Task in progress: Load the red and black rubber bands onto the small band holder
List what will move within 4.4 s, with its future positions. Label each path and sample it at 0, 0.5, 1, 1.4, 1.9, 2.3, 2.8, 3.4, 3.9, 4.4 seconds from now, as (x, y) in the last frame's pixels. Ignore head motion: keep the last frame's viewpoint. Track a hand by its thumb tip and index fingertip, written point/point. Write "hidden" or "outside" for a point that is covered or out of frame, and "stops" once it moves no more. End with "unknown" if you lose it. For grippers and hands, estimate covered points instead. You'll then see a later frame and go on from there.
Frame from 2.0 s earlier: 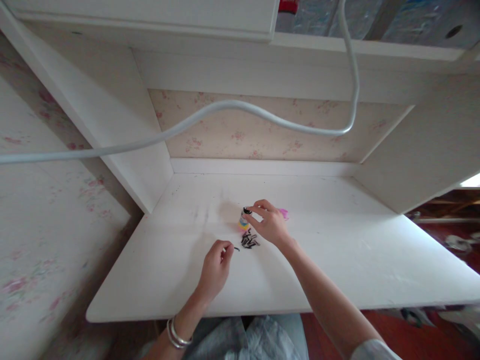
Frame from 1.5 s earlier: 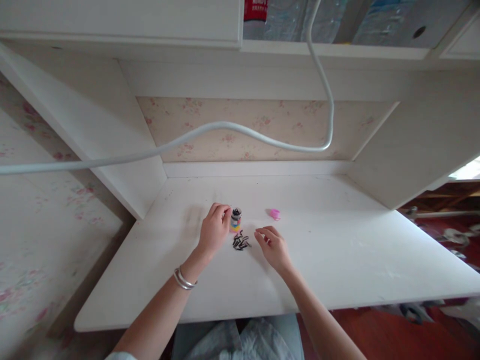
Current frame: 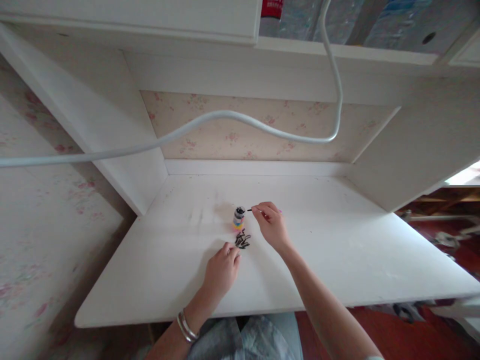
small black rubber band: (250, 211) (238, 209) (238, 210) (239, 209) hidden hidden hidden hidden hidden hidden
small black rubber band: hidden hidden (238, 240) (240, 237) (239, 207) (242, 209) hidden hidden hidden hidden
small black rubber band: hidden hidden hidden hidden hidden (249, 240) (250, 235) (241, 206) (237, 209) hidden
small black rubber band: hidden hidden hidden hidden hidden hidden hidden (237, 238) (232, 239) (229, 231)
left hand: (237, 257)/(240, 256) (236, 255)/(238, 252) (237, 246)/(237, 248) (237, 242)/(238, 243) (236, 207)/(239, 207) (239, 207)/(241, 209) (226, 222)/(228, 221) (235, 244)/(236, 245) (227, 239)/(230, 243) (222, 233)/(226, 233)
right hand: (255, 209)/(251, 211) (243, 209)/(240, 210) (243, 215)/(239, 216) (246, 216)/(241, 211) (253, 242)/(249, 235) (253, 241)/(249, 241) (256, 236)/(252, 237) (245, 206)/(242, 206) (242, 218)/(236, 211) (238, 219)/(238, 215)

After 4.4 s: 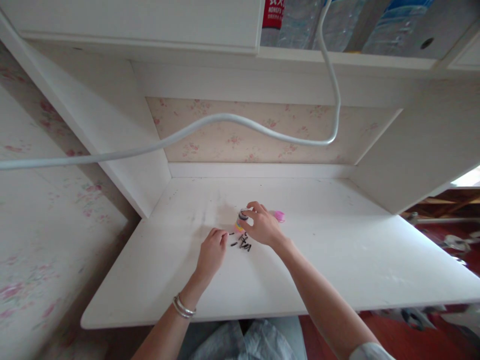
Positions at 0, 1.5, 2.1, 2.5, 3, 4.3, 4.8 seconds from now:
small black rubber band: (232, 233) (244, 211) hidden hidden hidden hidden hidden
small black rubber band: hidden hidden (252, 242) (248, 210) (241, 210) hidden hidden
small black rubber band: (233, 244) (233, 244) (235, 244) (233, 243) (228, 246) (243, 208) hidden
left hand: (225, 235)/(229, 235) (230, 216)/(241, 209) (231, 248)/(235, 243) (228, 246)/(231, 248) (225, 248)/(227, 249) (239, 208)/(241, 209) (232, 232)/(234, 232)
right hand: (241, 221)/(241, 217) (250, 244)/(245, 245) (259, 240)/(256, 244) (254, 210)/(251, 212) (246, 212)/(241, 213) (257, 250)/(251, 246) (260, 245)/(253, 245)

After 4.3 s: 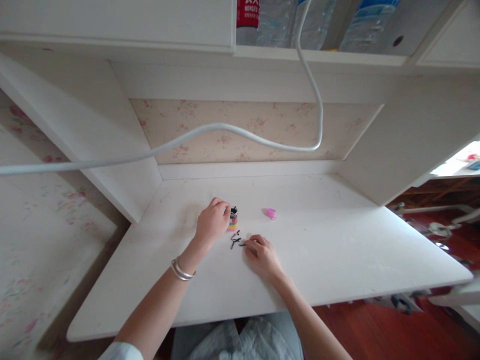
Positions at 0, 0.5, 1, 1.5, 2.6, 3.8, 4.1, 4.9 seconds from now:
small black rubber band: (242, 245) (243, 242) (244, 217) (234, 210) (233, 211) hidden hidden hidden
small black rubber band: (233, 245) (233, 245) (233, 245) (225, 243) (224, 238) (233, 208) hidden hidden
small black rubber band: hidden hidden (242, 240) (242, 240) (242, 240) (242, 240) (241, 240) (231, 210)
left hand: (229, 208)/(231, 209) (222, 233)/(224, 232) (228, 247)/(229, 250) (219, 246)/(222, 247) (219, 240)/(221, 242) (224, 207)/(228, 206) (225, 237)/(229, 236) (230, 241)/(234, 238)
right hand: (249, 249)/(243, 245) (251, 244)/(245, 244) (250, 221)/(247, 222) (238, 209)/(234, 209) (233, 218)/(231, 209) (249, 244)/(244, 236) (246, 240)/(242, 241) (234, 206)/(232, 208)

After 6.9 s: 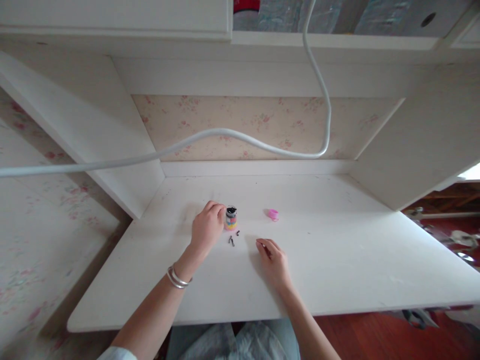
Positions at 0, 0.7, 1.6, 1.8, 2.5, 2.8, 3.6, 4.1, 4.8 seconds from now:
small black rubber band: (229, 240) (229, 240) (228, 238) (221, 222) (229, 207) (231, 208) hidden hidden hidden
small black rubber band: (238, 233) (238, 233) (238, 233) (238, 233) (238, 233) (238, 233) (246, 229) (233, 204) hidden
small black rubber band: (233, 243) (233, 243) (233, 243) (233, 243) (233, 243) (233, 243) (233, 243) (232, 244) (229, 205)
left hand: (223, 209)/(226, 209) (227, 249)/(225, 244) (223, 240)/(224, 241) (216, 225)/(218, 225) (226, 206)/(227, 208) (227, 205)/(229, 208) (229, 251)/(229, 249) (227, 245)/(230, 247) (224, 206)/(226, 206)
right hand: (260, 244)/(255, 244) (235, 204)/(233, 203) (242, 220)/(231, 215) (236, 218)/(228, 211) (241, 216)/(235, 205) (250, 230)/(246, 224) (249, 228)/(245, 229) (236, 203)/(233, 204) (251, 221)/(247, 223)

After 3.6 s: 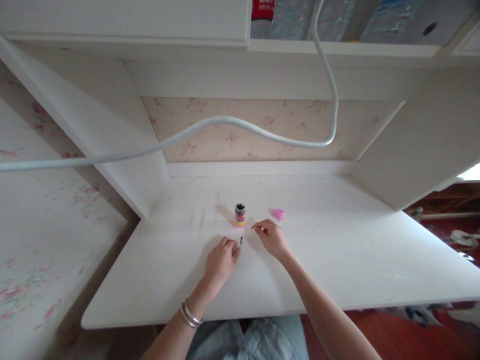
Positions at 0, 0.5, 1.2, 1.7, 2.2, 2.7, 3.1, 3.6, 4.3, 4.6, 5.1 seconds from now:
small clear band holder with colorful label: (240, 215) (240, 215) (240, 215) (240, 215) (239, 213) (242, 222) (247, 235) stops
pink plastic lid: (277, 213) (277, 213) (277, 213) (277, 213) (278, 213) (270, 221) (263, 227) (258, 228) (258, 235) stops
small black rubber band: (253, 228) (241, 203) hidden hidden hidden hidden hidden hidden hidden hidden hidden
small black rubber band: (241, 241) (241, 242) (238, 204) hidden hidden hidden hidden hidden hidden hidden hidden
left hand: (238, 249)/(238, 247) (236, 244)/(238, 245) (234, 205)/(236, 205) (234, 206)/(236, 204) (247, 218)/(238, 204) (246, 227)/(244, 216) (251, 238)/(251, 224) (249, 239)/(249, 225) (248, 239)/(249, 227) (250, 241)/(251, 228) (253, 243)/(253, 229)
right hand: (257, 226)/(253, 228) (245, 202)/(241, 203) (259, 220)/(255, 222) (270, 226)/(266, 225) (274, 213)/(282, 208) (265, 226)/(266, 216) (265, 232)/(259, 217) (257, 233)/(262, 233) (259, 222)/(262, 238) (257, 233)/(255, 228) (262, 226)/(259, 231)

